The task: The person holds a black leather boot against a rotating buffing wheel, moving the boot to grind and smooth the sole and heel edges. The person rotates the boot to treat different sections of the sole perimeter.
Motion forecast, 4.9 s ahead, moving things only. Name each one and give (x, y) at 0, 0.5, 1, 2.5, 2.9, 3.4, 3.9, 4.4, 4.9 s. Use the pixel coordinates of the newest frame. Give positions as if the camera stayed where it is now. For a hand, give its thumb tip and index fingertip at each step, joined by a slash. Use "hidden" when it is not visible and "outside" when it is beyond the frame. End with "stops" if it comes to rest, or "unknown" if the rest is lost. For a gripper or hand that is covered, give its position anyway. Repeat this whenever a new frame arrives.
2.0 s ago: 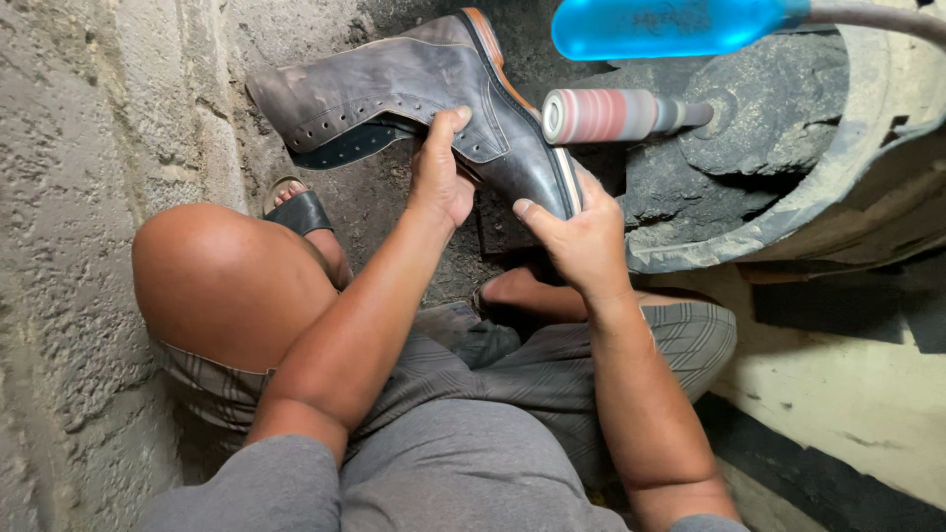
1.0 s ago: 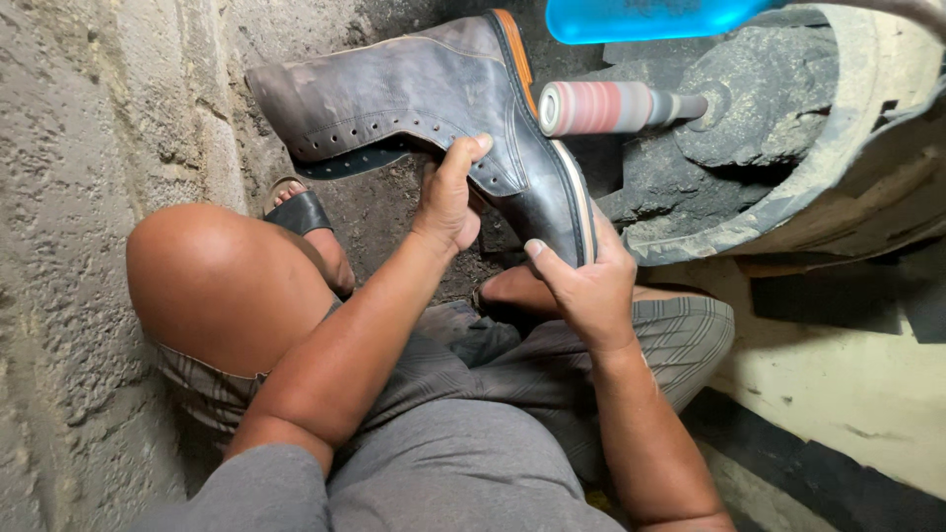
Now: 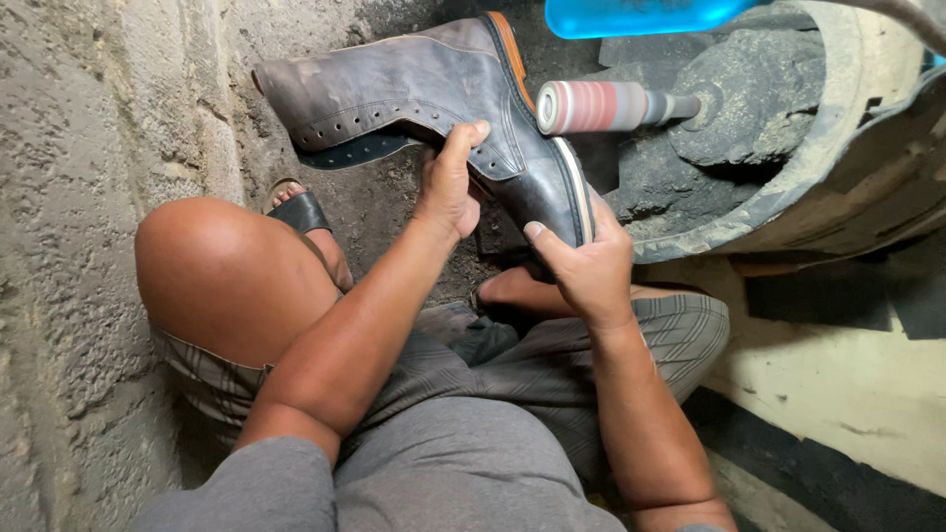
black leather boot: (458, 106) (473, 123) (481, 144) (478, 121) (482, 145) (489, 164) (501, 214) (485, 184) (494, 161)
left hand: (487, 122)/(465, 106) (502, 140)/(490, 128) (511, 158)/(505, 152) (495, 133)/(486, 131) (504, 152)/(499, 149) (505, 178)/(508, 178) (532, 252)/(520, 289) (497, 82)/(470, 101) (511, 57)/(486, 90)
right hand: (523, 223)/(566, 176) (536, 246)/(580, 197) (551, 263)/(595, 220) (581, 186)/(551, 148) (592, 219)/(567, 182) (598, 249)/(577, 220) (598, 303)/(569, 241) (593, 251)/(547, 216) (612, 221)/(563, 201)

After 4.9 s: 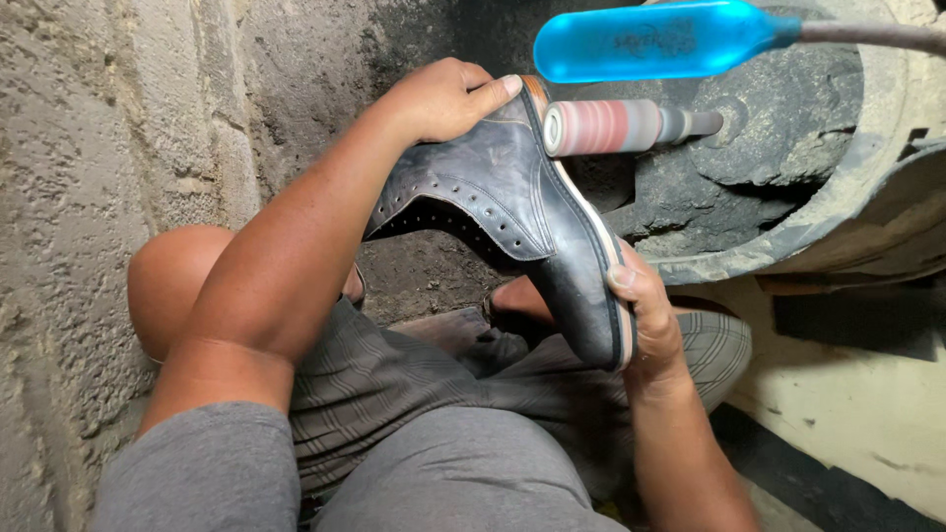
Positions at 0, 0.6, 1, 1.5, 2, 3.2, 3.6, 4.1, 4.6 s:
black leather boot: (500, 192) (509, 233) (505, 216) (511, 221) (510, 251) (493, 191) (501, 211) (503, 236) (502, 267)
left hand: (519, 82)/(495, 111) (527, 122)/(511, 136) (522, 106)/(505, 125) (526, 109)/(511, 129) (529, 139)/(515, 143) (509, 69)/(465, 109) (520, 90)/(473, 124) (528, 113)/(481, 150) (532, 141)/(484, 174)
right hand: (620, 268)/(570, 239) (617, 331)/(556, 270) (618, 307)/(559, 260) (623, 312)/(570, 259) (620, 359)/(576, 286) (517, 253)/(511, 166) (556, 208)/(524, 165) (559, 240)/(525, 197) (572, 274)/(550, 227)

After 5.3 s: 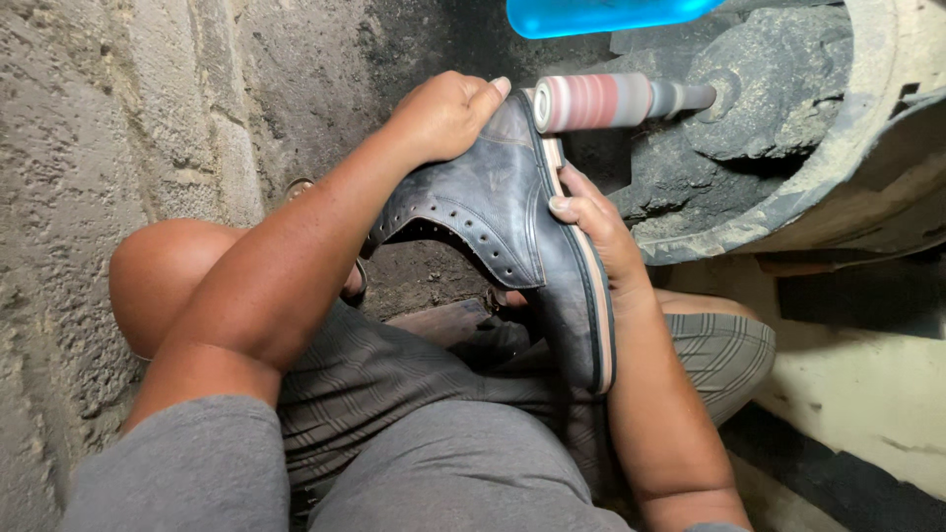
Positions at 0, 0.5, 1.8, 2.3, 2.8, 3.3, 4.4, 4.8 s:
black leather boot: (495, 210) (496, 237) (496, 194) (497, 224) (493, 235) (494, 251) (476, 204) (475, 228)
left hand: (509, 82)/(466, 120) (515, 110)/(477, 149) (507, 64)/(464, 100) (513, 97)/(471, 133) (514, 107)/(476, 150) (520, 123)/(486, 165) (509, 135)/(471, 135) (519, 168)/(484, 156)
right hand: (555, 204)/(528, 160) (561, 238)/(551, 188) (545, 179)/(532, 146) (548, 218)/(540, 178) (547, 237)/(549, 183) (551, 260)/(557, 196) (529, 138)/(517, 149) (540, 173)/(533, 151)

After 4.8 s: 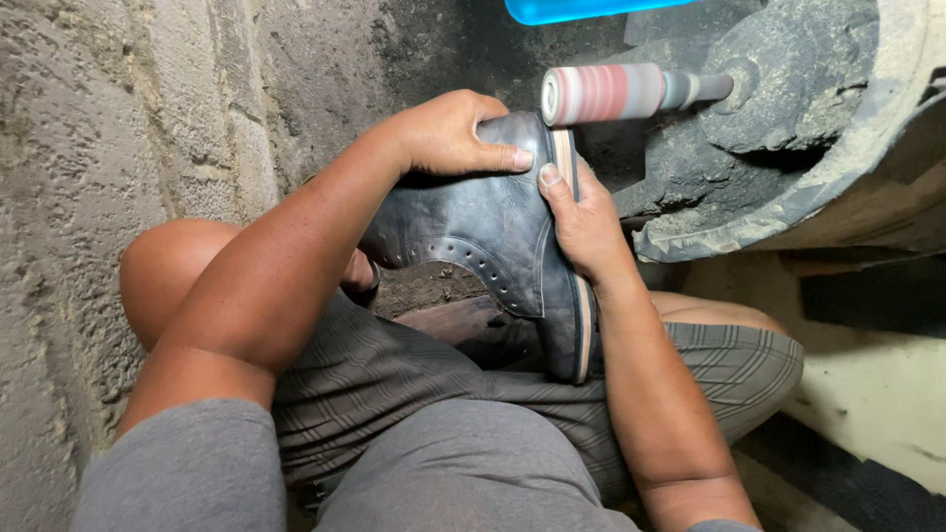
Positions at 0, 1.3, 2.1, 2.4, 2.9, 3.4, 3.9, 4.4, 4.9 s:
black leather boot: (485, 225) (490, 211) (487, 236) (485, 239) (485, 231) (468, 239) (467, 218) (466, 195) (466, 215)
left hand: (529, 164)/(493, 152) (522, 144)/(485, 142) (529, 177)/(504, 162) (529, 186)/(515, 164) (537, 195)/(532, 155) (516, 171)/(528, 195) (517, 137)/(527, 171) (517, 96)/(534, 144) (532, 119)/(533, 176)
right hand: (549, 168)/(544, 147) (542, 145)/(538, 145) (548, 181)/(549, 146) (549, 190)/(554, 151) (548, 224)/(588, 155) (544, 210)/(557, 161) (529, 171)/(549, 129) (541, 143)/(551, 165) (550, 169)/(555, 148)

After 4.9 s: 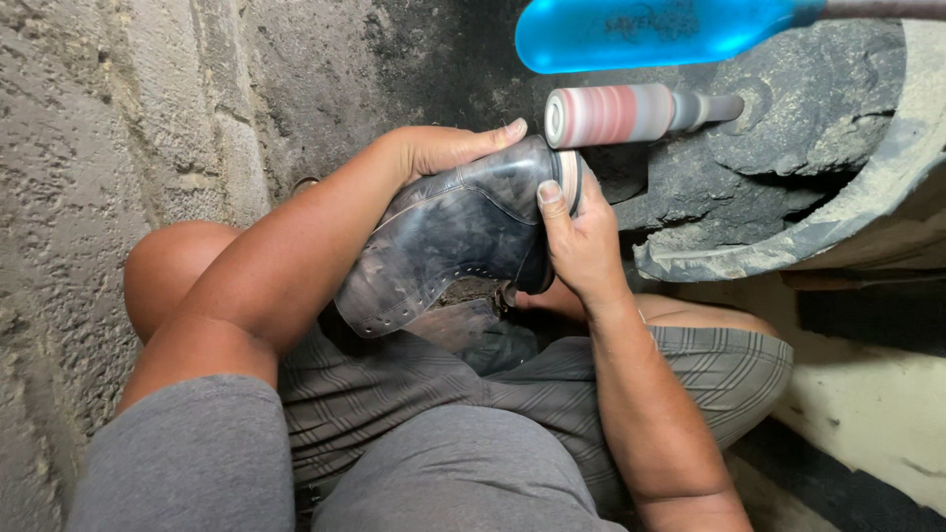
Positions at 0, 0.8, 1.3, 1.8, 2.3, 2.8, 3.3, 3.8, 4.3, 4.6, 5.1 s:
black leather boot: (461, 225) (460, 214) (457, 201) (460, 211) (454, 211) (462, 194) (449, 189) (453, 189) stops
left hand: (531, 128)/(531, 183) (544, 152)/(529, 173) (518, 98)/(513, 160) (529, 125)/(507, 162) (533, 140)/(517, 162) (543, 149)/(521, 125) (514, 131)/(499, 153) (514, 106)/(492, 161) (520, 122)/(495, 162) (524, 133)/(505, 156) (524, 151)/(519, 114)
right hand: (549, 179)/(554, 155) (551, 211)/(581, 163) (538, 151)/(549, 171) (542, 179)/(554, 153) (545, 197)/(565, 155) (533, 199)/(565, 147) (511, 166)/(534, 161) (523, 157)/(543, 136) (524, 176)/(538, 149) (525, 185)/(554, 144) (523, 207)/(571, 152)

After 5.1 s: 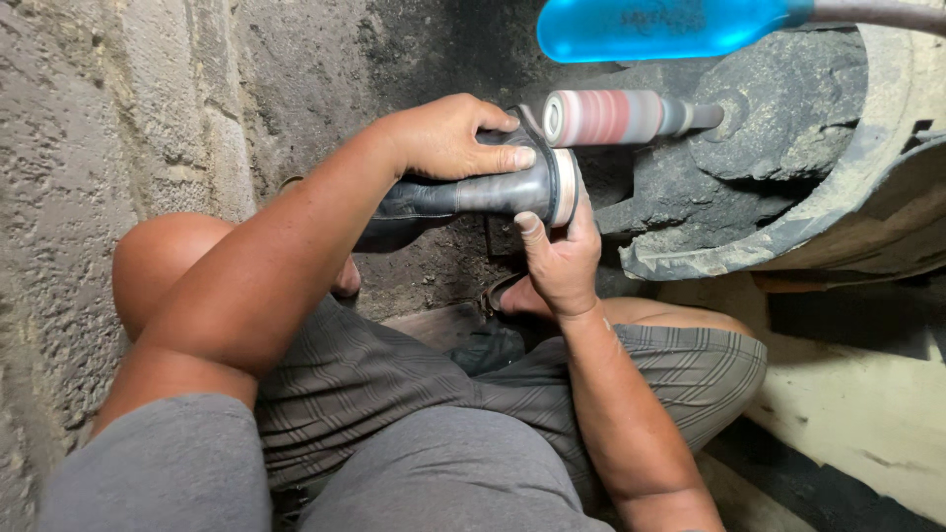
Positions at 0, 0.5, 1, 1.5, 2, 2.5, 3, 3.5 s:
black leather boot: (458, 192) (452, 195) (452, 191) (459, 187) (484, 204) (474, 162) (479, 174) (493, 195)
left hand: (525, 162)/(518, 127) (517, 123)/(500, 166) (525, 143)/(509, 164) (525, 153)/(487, 162) (538, 199)/(520, 134) (513, 150)/(484, 105) (526, 161)/(497, 101) (551, 202)/(515, 135)
right hand: (524, 215)/(569, 164) (524, 171)/(538, 164) (526, 192)/(545, 159) (521, 205)/(560, 162) (524, 226)/(580, 169) (486, 163)/(520, 145) (511, 181)/(534, 160) (515, 214)/(556, 185)

